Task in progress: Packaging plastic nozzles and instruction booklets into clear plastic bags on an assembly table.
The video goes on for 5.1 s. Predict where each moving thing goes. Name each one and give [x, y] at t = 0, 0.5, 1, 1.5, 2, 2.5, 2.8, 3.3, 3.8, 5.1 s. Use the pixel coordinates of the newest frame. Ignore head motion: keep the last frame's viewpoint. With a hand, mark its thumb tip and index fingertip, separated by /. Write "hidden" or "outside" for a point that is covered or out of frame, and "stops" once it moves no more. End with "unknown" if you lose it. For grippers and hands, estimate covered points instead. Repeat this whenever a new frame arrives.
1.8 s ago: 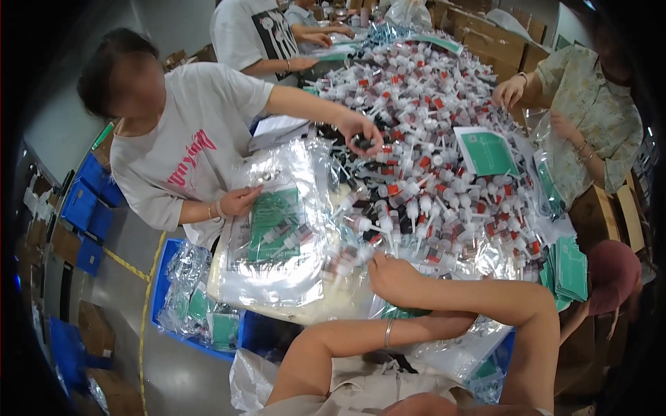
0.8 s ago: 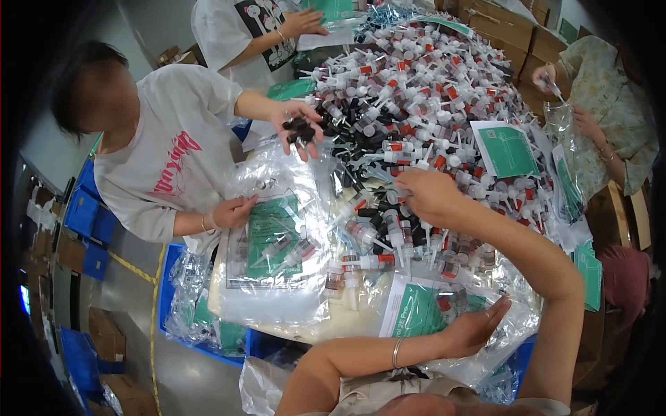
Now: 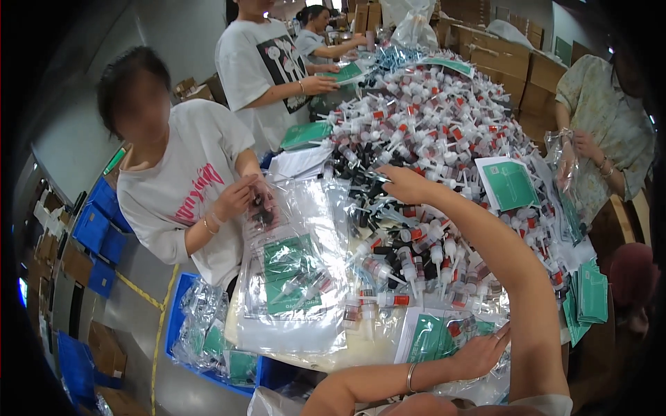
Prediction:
small metal wrench: [379, 177] [423, 174] [418, 203] [403, 204] [387, 205] [417, 181] [390, 158] [386, 191] [381, 225] hidden
bunch of black plastic caps: hidden hidden hidden hidden [389, 193] [418, 182] [406, 150] hidden hidden hidden
left hand: [496, 354]/[506, 334] [492, 351]/[509, 320] [492, 349]/[510, 319] [493, 350]/[511, 321] [496, 348]/[512, 320] [497, 348]/[515, 319] [497, 350]/[514, 321] [499, 357]/[498, 351] [495, 347]/[513, 321] [498, 348]/[514, 326]
right hand: [382, 187]/[378, 173] [425, 181]/[428, 177] [431, 192]/[425, 182] [389, 244]/[387, 243] [381, 216]/[380, 209] [398, 162]/[404, 169] [390, 161]/[386, 161] [383, 182]/[383, 181] [379, 224]/[385, 217] [386, 275]/[392, 262]

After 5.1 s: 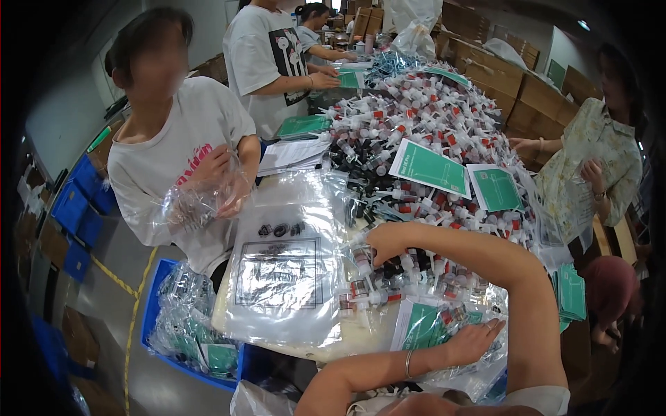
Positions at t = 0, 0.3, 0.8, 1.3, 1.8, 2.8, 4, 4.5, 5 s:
clear plastic bag with green booklet: [442, 323] [442, 324] [441, 329] [458, 333] [483, 339] [480, 335] outside outside [493, 410]
small metal wrench: hidden hidden [401, 229] [521, 323] hidden hidden hidden hidden hidden
bunch of black plastic caps: hidden hidden [424, 240] [523, 336] [504, 337] [444, 335] hidden hidden hidden
left hand: [484, 342]/[499, 321] [484, 341]/[499, 320] [482, 344]/[500, 322] [485, 330]/[503, 296] [512, 342]/[540, 305] [500, 336]/[516, 289] [594, 366]/[613, 354] [519, 365]/[532, 358] [489, 369]/[497, 347]
right hand: [379, 268]/[384, 257] [375, 268]/[379, 255] [399, 240]/[403, 242] [513, 335]/[513, 334] [480, 326]/[476, 320] [490, 335]/[486, 328] [595, 390]/[596, 389] [537, 388]/[538, 388] [491, 394]/[491, 386]

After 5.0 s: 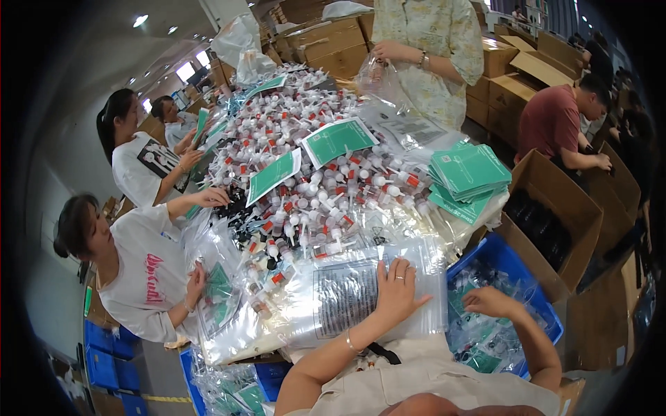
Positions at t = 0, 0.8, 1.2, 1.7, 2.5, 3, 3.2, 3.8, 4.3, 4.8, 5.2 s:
left hand: [427, 293]/[415, 270] [414, 277]/[413, 267] [405, 293]/[395, 274] [362, 306]/[357, 282] [362, 303]/[357, 300] [351, 305]/[352, 293] [345, 302]/[345, 276] [341, 303]/[339, 267] [373, 317]/[379, 277] [346, 296]/[349, 265] [345, 291]/[348, 262]
right hand: [467, 310]/[465, 302] [433, 289]/[432, 282] [410, 292]/[409, 298] [366, 300]/[374, 301] [365, 305]/[372, 304] [362, 310]/[373, 312] [368, 314]/[379, 315] [364, 305]/[356, 288] [344, 296]/[328, 277] [436, 233]/[429, 218] [474, 195]/[467, 181]

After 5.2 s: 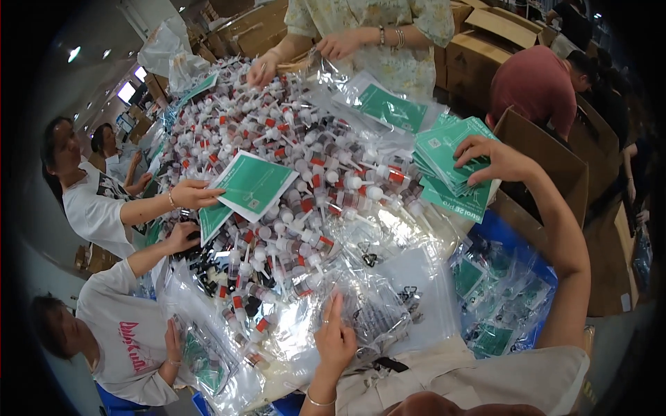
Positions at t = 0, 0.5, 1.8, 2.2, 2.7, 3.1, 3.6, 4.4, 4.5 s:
clear printed plastic bag: [366, 307] [374, 313] [364, 313] [365, 314] [348, 321] [345, 347] [380, 352] [352, 344] [353, 351]
green instruction card: [458, 149] [457, 153] [425, 170] [456, 147] [460, 151] stops
green booklet with white sheet: [253, 185] [253, 185] [253, 185] [253, 185] [247, 183] [295, 314] [317, 307] [347, 274] [359, 277]
left hand: [341, 325]/[336, 295] [348, 331]/[341, 305] [339, 322]/[348, 314] [351, 321]/[359, 315] [354, 317]/[361, 308] [312, 333]/[322, 314] [335, 325]/[328, 309] [342, 338]/[318, 313] [338, 336]/[309, 310]
right hand: [473, 187]/[461, 169] [472, 164]/[473, 167] [447, 148]/[447, 149] [436, 124]/[426, 106] [283, 194]/[266, 184] [357, 308]/[329, 313] [390, 283]/[370, 269] [394, 263]/[388, 253] [409, 264]/[399, 249]

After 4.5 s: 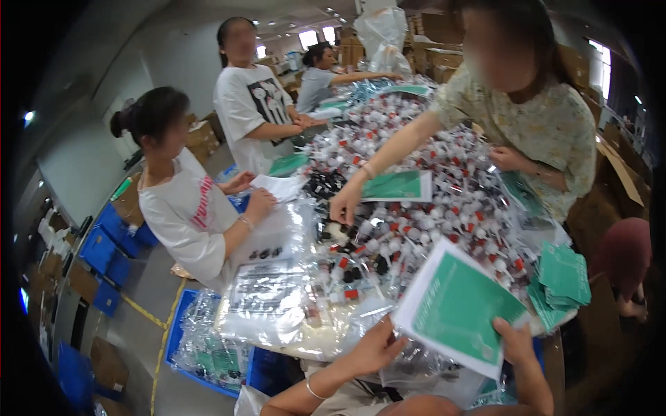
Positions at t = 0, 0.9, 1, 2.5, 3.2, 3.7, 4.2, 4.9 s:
clear printed plastic bag: [406, 359] [424, 344] [440, 342] [409, 338] [404, 333] [398, 338] [390, 342] [394, 325]
green booklet with white sheet: [461, 307] [490, 379] [494, 362] [418, 346] [406, 339] [384, 335] [385, 345] [383, 327]
bunch of plastic nozzle bottles: hidden [314, 310] [314, 310] [314, 310] [314, 310] [314, 310] [313, 307] [439, 301]
left hand: [405, 341]/[404, 305] [452, 360]/[478, 330] [464, 370]/[493, 340] [471, 382]/[489, 334] [471, 364]/[477, 318] [437, 345]/[439, 318] [448, 342]/[453, 327] [427, 324]/[434, 308]
right hand: [495, 321]/[494, 308] [517, 377]/[512, 371] [520, 370]/[516, 361] [478, 362]/[474, 358] [454, 356]/[452, 338] [405, 315]/[397, 302] [324, 307]/[318, 296] [437, 307]/[433, 290]

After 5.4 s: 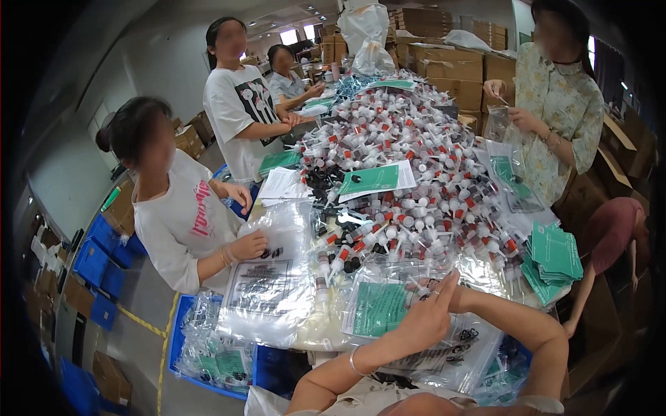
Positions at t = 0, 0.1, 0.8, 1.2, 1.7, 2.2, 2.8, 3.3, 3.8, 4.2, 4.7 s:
green booklet with white sheet: [383, 310] [384, 310] [380, 310] [377, 310] [378, 309] [377, 309] [384, 316] [391, 321] [394, 318] [393, 318] [389, 318]
bunch of plastic nozzle bottles: [425, 290] [408, 291] [379, 314] [374, 313] [374, 312] [374, 311] [380, 319] [395, 325] stops
small metal wrench: hidden hidden hidden hidden hidden hidden hidden hidden hidden [374, 232] [327, 208]
left hand: [441, 313]/[452, 272] [441, 306]/[450, 266] [430, 305]/[430, 269] [430, 303]/[429, 268] [430, 302]/[431, 268] [432, 301]/[431, 267] [439, 308]/[436, 283] [450, 318]/[449, 307] [450, 317]/[449, 298] [446, 318]/[446, 285] [454, 317]/[459, 303]
right hand: [421, 303]/[411, 292] [416, 301]/[401, 284] [364, 390]/[343, 384] [331, 396]/[306, 390] [310, 395]/[291, 390] [306, 414]/[290, 410] [382, 236]/[376, 232] [371, 279]/[368, 275] [366, 274]/[363, 270] [368, 231]/[370, 227] [329, 221]/[331, 216]

